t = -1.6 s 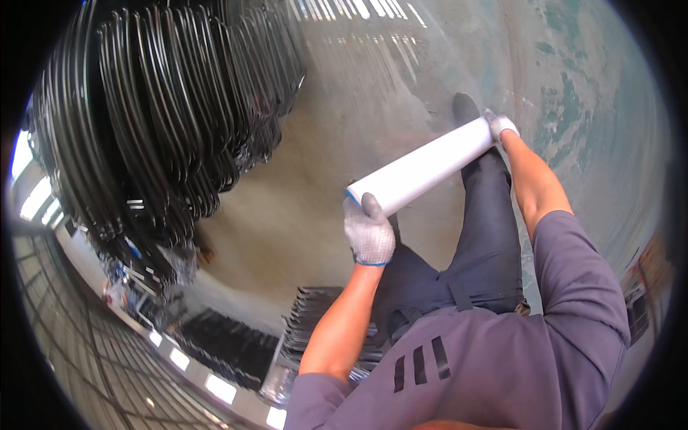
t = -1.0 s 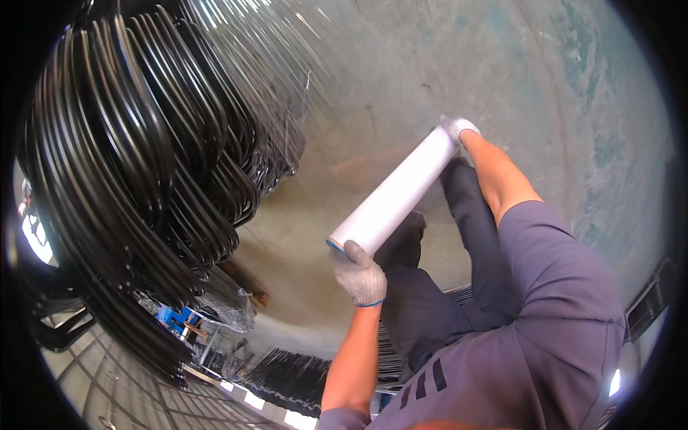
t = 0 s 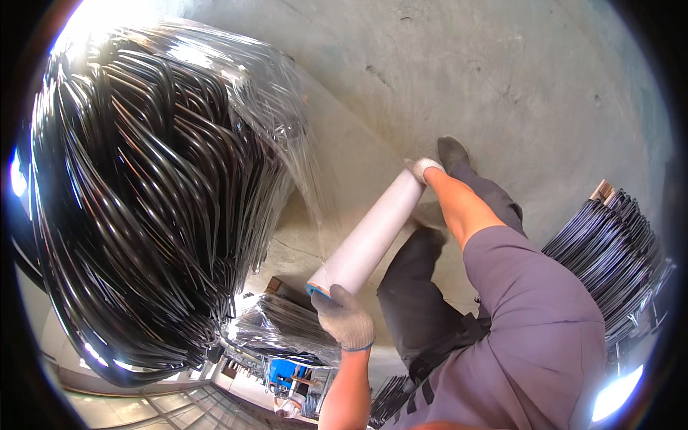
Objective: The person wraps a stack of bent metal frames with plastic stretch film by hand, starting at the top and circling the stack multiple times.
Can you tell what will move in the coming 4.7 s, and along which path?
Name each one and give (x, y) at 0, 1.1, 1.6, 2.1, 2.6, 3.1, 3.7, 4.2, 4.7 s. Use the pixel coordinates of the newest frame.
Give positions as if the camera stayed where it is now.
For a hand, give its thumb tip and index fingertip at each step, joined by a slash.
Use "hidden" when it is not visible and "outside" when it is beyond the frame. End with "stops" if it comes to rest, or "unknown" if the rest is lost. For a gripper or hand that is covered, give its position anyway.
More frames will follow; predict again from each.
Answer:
roll of plastic stretch film: (369, 233) (346, 288) (321, 300) (314, 310) (294, 308) (285, 314) (260, 303) (255, 305) (254, 308)
left hand: (330, 284)/(321, 285) (298, 328)/(294, 323) (277, 330)/(273, 323) (275, 336)/(272, 330) (258, 327)/(255, 320) (253, 334)/(251, 328) (233, 328)/(230, 321) (230, 338)/(228, 332) (231, 338)/(226, 330)
right hand: (403, 158)/(416, 164) (405, 231)/(415, 234) (384, 260)/(391, 260) (376, 277)/(384, 276) (354, 286)/(362, 286) (344, 293)/(350, 291) (320, 287)/(325, 284) (311, 283)/(317, 278) (312, 293)/(315, 288)

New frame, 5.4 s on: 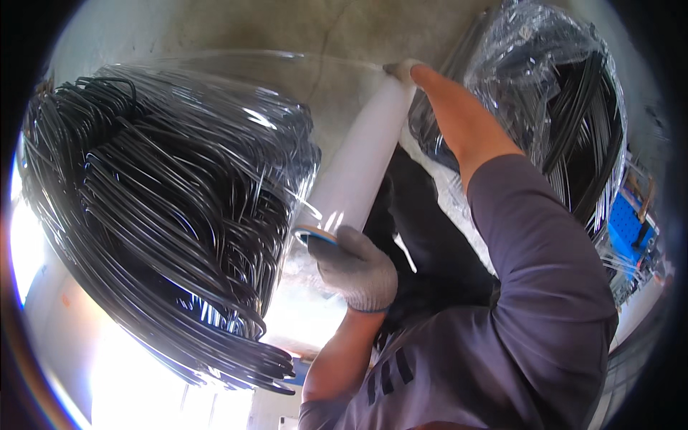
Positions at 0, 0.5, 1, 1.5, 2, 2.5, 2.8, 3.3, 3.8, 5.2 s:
roll of plastic stretch film: (361, 159) (364, 149) (365, 155) (354, 202) (363, 238) (363, 279) (349, 300) (346, 312) (321, 330) (289, 347)
left hand: (340, 228)/(318, 231) (353, 205)/(334, 207) (374, 181)/(347, 183) (350, 241)/(346, 242) (336, 278)/(330, 278) (326, 326)/(321, 323) (310, 351)/(302, 348) (300, 356)/(293, 352) (277, 368)/(272, 362) (262, 377)/(258, 372)
right hand: (384, 61)/(397, 66) (383, 65)/(397, 64) (367, 91)/(377, 90) (364, 142)/(377, 144) (396, 172)/(404, 172) (404, 212)/(415, 211) (401, 240)/(410, 239) (402, 263)/(411, 262) (377, 291)/(381, 288) (333, 315)/(338, 310)

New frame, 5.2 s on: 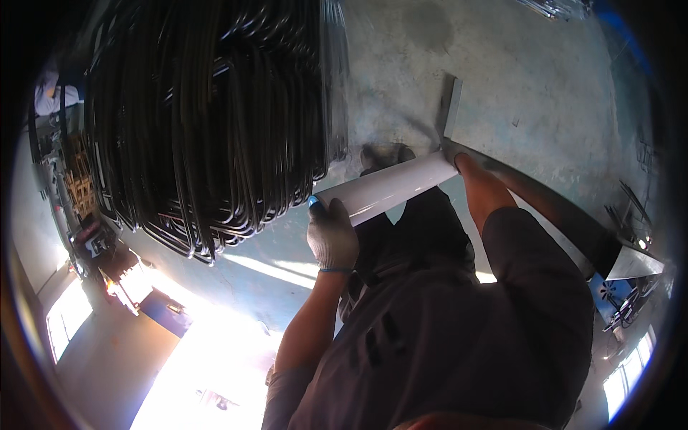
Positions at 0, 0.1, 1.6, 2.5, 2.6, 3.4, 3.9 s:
roll of plastic stretch film: (389, 186) (388, 194) (261, 259) (178, 243) (176, 243) (135, 195) (122, 159)
left hand: (333, 200)/(327, 205) (334, 212)/(329, 217) (204, 275)/(206, 269) (136, 247)/(137, 243) (133, 246)/(134, 242) (99, 197)/(100, 191) (89, 158)/(91, 152)
right hand: (439, 140)/(444, 146) (441, 147)/(446, 151) (308, 239)/(308, 243) (219, 239)/(219, 239) (216, 240)/(216, 240) (169, 209)/(169, 207) (147, 176)/(149, 171)

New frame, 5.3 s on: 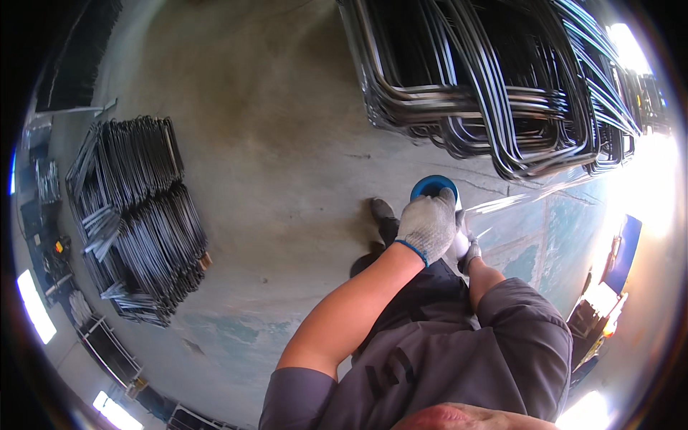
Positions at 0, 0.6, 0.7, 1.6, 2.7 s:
roll of plastic stretch film: (451, 218) (341, 148) (330, 139) (264, 34) outside
left hand: (459, 215)/(442, 207) (306, 99)/(298, 90) (292, 84)/(287, 75) outside outside
right hand: (472, 234)/(458, 238) (376, 184)/(363, 189) (364, 178)/(352, 183) (280, 88)/(272, 94) (240, 6)/(235, 10)

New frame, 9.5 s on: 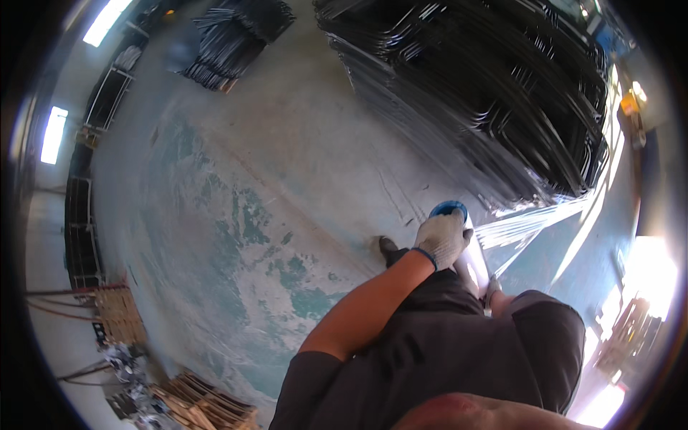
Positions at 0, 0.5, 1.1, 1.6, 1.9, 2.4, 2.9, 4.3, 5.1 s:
roll of plastic stretch film: (469, 252) (408, 216) (338, 157) (326, 105) (324, 89) (304, 65) (303, 40) outside outside
left hand: (467, 234)/(455, 227) (394, 167)/(384, 159) (319, 99)/(316, 91) (306, 47)/(305, 42) (309, 34)/(308, 30) (289, 13)/(292, 9) outside outside outside
right hand: (493, 272)/(481, 281) (441, 264)/(426, 268) (369, 223)/(357, 228) (351, 173)/(342, 175) (342, 154)/(334, 161) (316, 127)/(310, 129) (307, 99)/(303, 99) (322, 36)/(321, 35) (354, 17)/(356, 18)

